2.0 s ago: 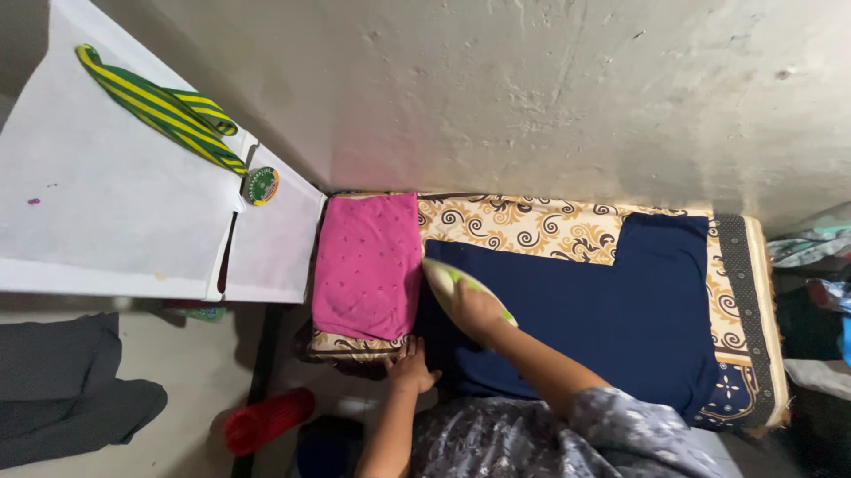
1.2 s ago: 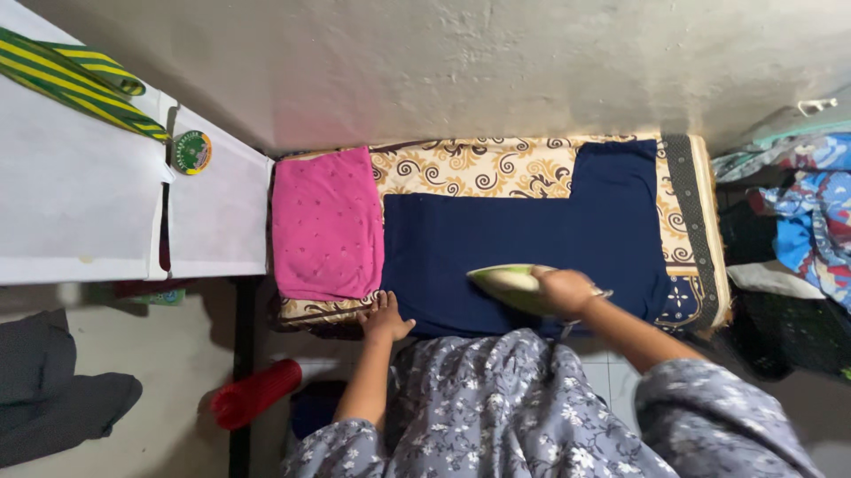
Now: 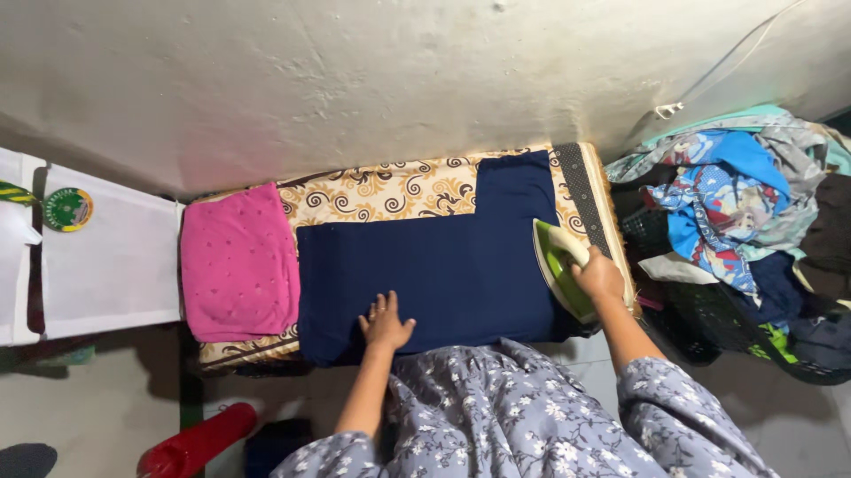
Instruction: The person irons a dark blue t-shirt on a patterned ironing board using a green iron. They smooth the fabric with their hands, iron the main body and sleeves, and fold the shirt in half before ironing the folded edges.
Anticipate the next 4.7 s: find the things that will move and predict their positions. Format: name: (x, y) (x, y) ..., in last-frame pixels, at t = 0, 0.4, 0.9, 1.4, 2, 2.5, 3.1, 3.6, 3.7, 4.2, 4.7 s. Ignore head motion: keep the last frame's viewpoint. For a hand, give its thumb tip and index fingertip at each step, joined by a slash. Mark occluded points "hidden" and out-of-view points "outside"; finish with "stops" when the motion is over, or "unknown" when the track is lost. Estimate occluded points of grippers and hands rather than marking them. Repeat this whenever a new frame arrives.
green and white iron: (566, 270) (526, 291) (525, 229) (525, 211) (551, 214) (523, 212) (459, 294) (508, 292) (513, 292) (456, 306) (552, 237)
left hand: (413, 322)/(389, 290) (416, 325)/(392, 296) (415, 328)/(390, 298) (415, 329)/(392, 298) (415, 328)/(390, 297) (410, 330)/(386, 300) (382, 336)/(352, 314) stops
right hand: (573, 266)/(588, 254) (540, 296)/(548, 282) (530, 226)/(541, 216) (524, 204)/(542, 199) (552, 208)/(570, 204) (526, 208)/(542, 199) (470, 295)/(465, 280) (522, 293)/(516, 272) (527, 293)/(521, 271) (466, 305)/(460, 290) (557, 236)/(573, 221)

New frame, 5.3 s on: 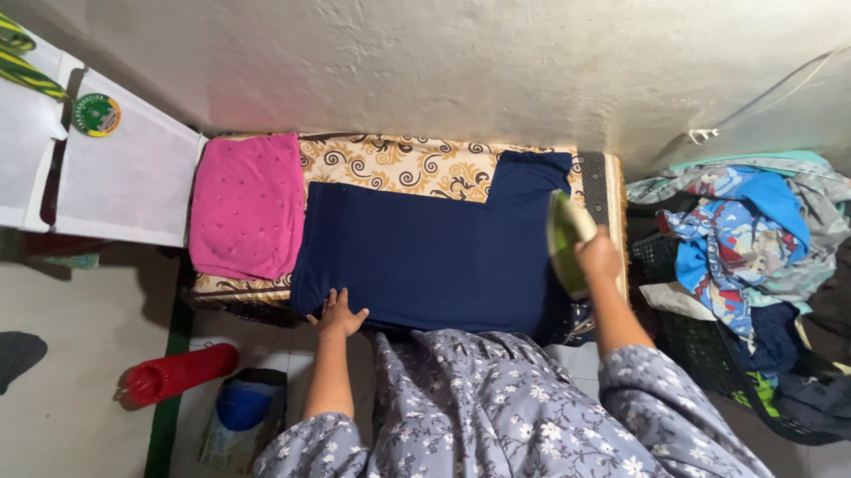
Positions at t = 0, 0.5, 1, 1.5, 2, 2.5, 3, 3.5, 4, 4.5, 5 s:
green and white iron: (572, 243) (601, 236) stops
dark blue t-shirt: (433, 256) (433, 256) (433, 256) (445, 259) (445, 249) (441, 248) (439, 263) (453, 208) (472, 129) (451, 211) (448, 222)
left hand: (366, 312)/(342, 288) (364, 314)/(342, 288) (317, 299)/(285, 295) (337, 309)/(319, 311) (316, 247)/(318, 244) (321, 271)/(320, 274) (322, 348)/(328, 341) (298, 156)/(300, 166) (282, 132)/(290, 129) (325, 243)/(317, 236) (311, 266)/(301, 260)
right hand: (579, 244)/(598, 232) (602, 234)/(634, 218) (536, 317)/(554, 326) (546, 312)/(547, 313) (571, 239)/(583, 235) (535, 305)/(547, 313) (552, 370)/(545, 371) (638, 158)/(635, 149) (672, 184)/(657, 160) (555, 282)/(553, 277) (546, 329)/(551, 325)

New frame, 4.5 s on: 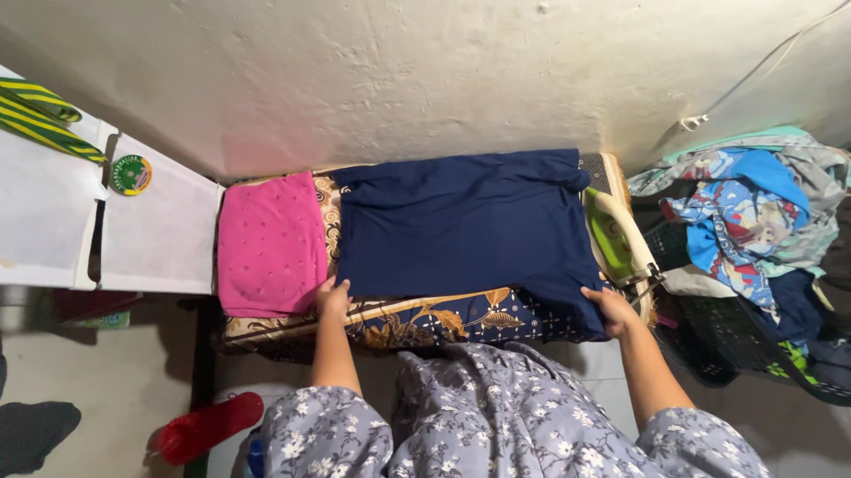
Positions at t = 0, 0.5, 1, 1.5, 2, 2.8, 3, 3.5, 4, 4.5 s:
green and white iron: (617, 236) (617, 236) (617, 236) (617, 236) (617, 236) (613, 262) (606, 276) (566, 287) (561, 256) (562, 228)
dark blue t-shirt: (468, 228) (465, 240) (461, 239) (463, 242) (458, 242) (457, 239) (458, 244) (457, 244) (458, 241) (476, 240)
left hand: (349, 273)/(340, 267) (338, 296)/(328, 292) (440, 299)/(443, 304) (537, 342)/(528, 340) (401, 302)/(410, 306) (349, 301)/(345, 305) (347, 305)/(342, 309) (345, 309)/(354, 312) (343, 309)/(343, 310) (371, 265)/(345, 261)
right hand: (580, 286)/(577, 282) (577, 334)/(582, 330) (579, 338)/(581, 342) (573, 363)/(576, 357) (626, 260)/(643, 254) (616, 254)/(633, 255) (605, 267)/(623, 270) (569, 282)/(587, 283) (565, 242)/(584, 245) (569, 216)/(590, 222)

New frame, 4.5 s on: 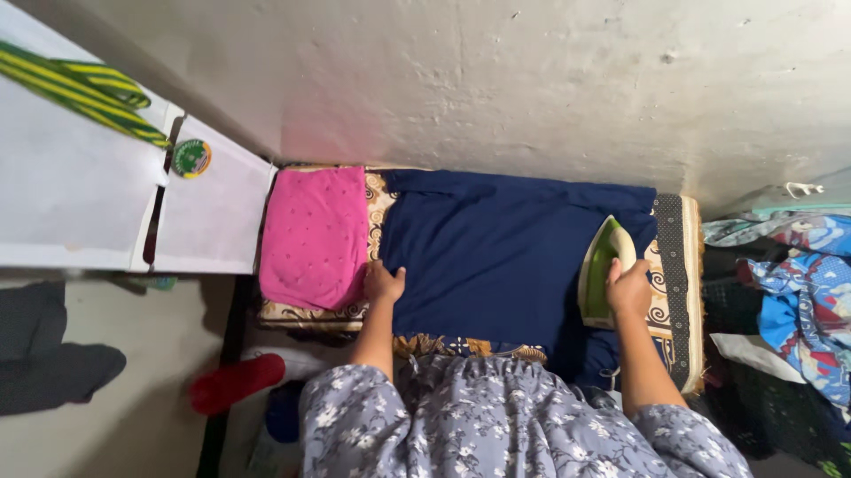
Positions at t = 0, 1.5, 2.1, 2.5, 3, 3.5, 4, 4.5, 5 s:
green and white iron: (608, 272) (497, 256) (453, 230) (429, 232) (423, 260) (401, 260) (386, 234) (382, 238) (381, 259)
dark blue t-shirt: (512, 263) (505, 261) (509, 255) (504, 249) (503, 251) (507, 254) (490, 247) stops
left hand: (403, 268)/(379, 259) (391, 191)/(378, 178) (394, 250)/(383, 242) (376, 263)/(374, 270) (367, 264)/(365, 266) (382, 249)/(383, 255) (370, 223)/(366, 219) (375, 284)/(375, 274) (368, 295)/(365, 292)
right hand: (615, 259)/(636, 269) (496, 258)/(514, 261) (452, 228)/(470, 226) (425, 229)/(446, 222) (420, 263)/(438, 258) (402, 256)/(420, 259) (375, 234)/(393, 231) (370, 240)/(387, 238) (368, 263)/(386, 259)

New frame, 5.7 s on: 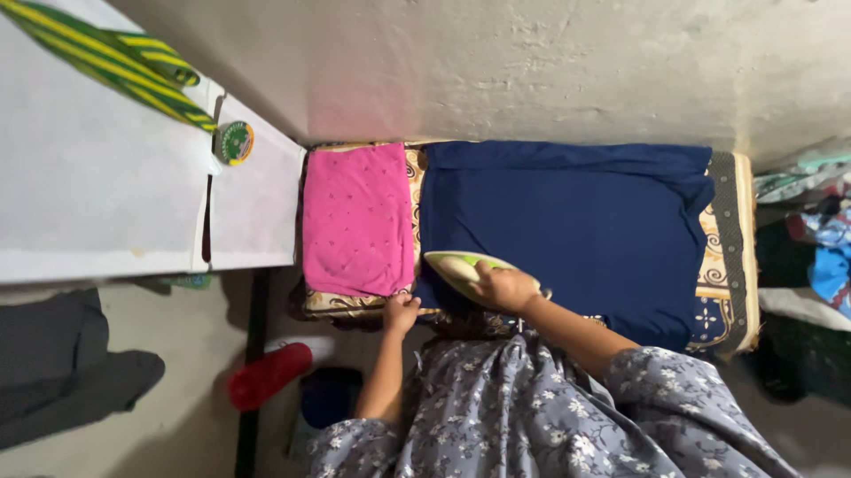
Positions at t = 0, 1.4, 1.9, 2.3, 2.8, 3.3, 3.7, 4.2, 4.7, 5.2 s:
green and white iron: (476, 278) (509, 291) (513, 294) (543, 281) (486, 241) (473, 289) (470, 270) (590, 293) (506, 302) (567, 300)
right hand: (472, 287)/(480, 270) (522, 301)/(511, 281) (514, 312)/(512, 286) (548, 295)/(548, 269) (497, 238)/(499, 234) (484, 287)/(480, 284) (480, 267)/(472, 258) (589, 304)/(589, 283) (515, 309)/(511, 296) (571, 313)/(570, 293)

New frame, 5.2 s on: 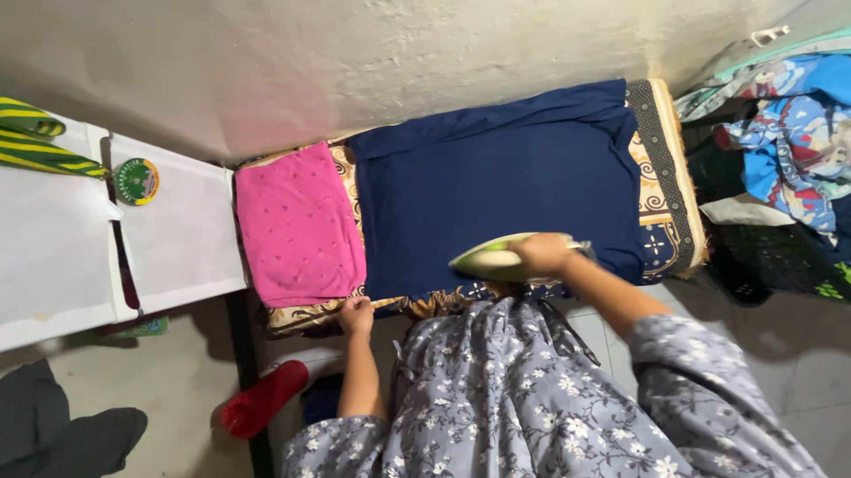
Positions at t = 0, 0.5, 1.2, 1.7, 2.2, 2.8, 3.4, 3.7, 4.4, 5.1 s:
green and white iron: (504, 259) (582, 247) (589, 221) (631, 222) (632, 240) (614, 266) (585, 226) (590, 183) (511, 179) (467, 192)
left hand: (369, 290)/(368, 290) (369, 295)/(363, 296) (461, 278)/(434, 252) (453, 278)/(422, 255) unknown
right hand: (509, 271)/(507, 252) (600, 243)/(593, 233) (597, 219)/(610, 207) (637, 217)/(654, 212) (639, 243)/(657, 232) (625, 270)/(636, 251) (591, 226)/(603, 210) (593, 178)/(611, 173) (509, 174)/(523, 162) (471, 194)/(477, 179)

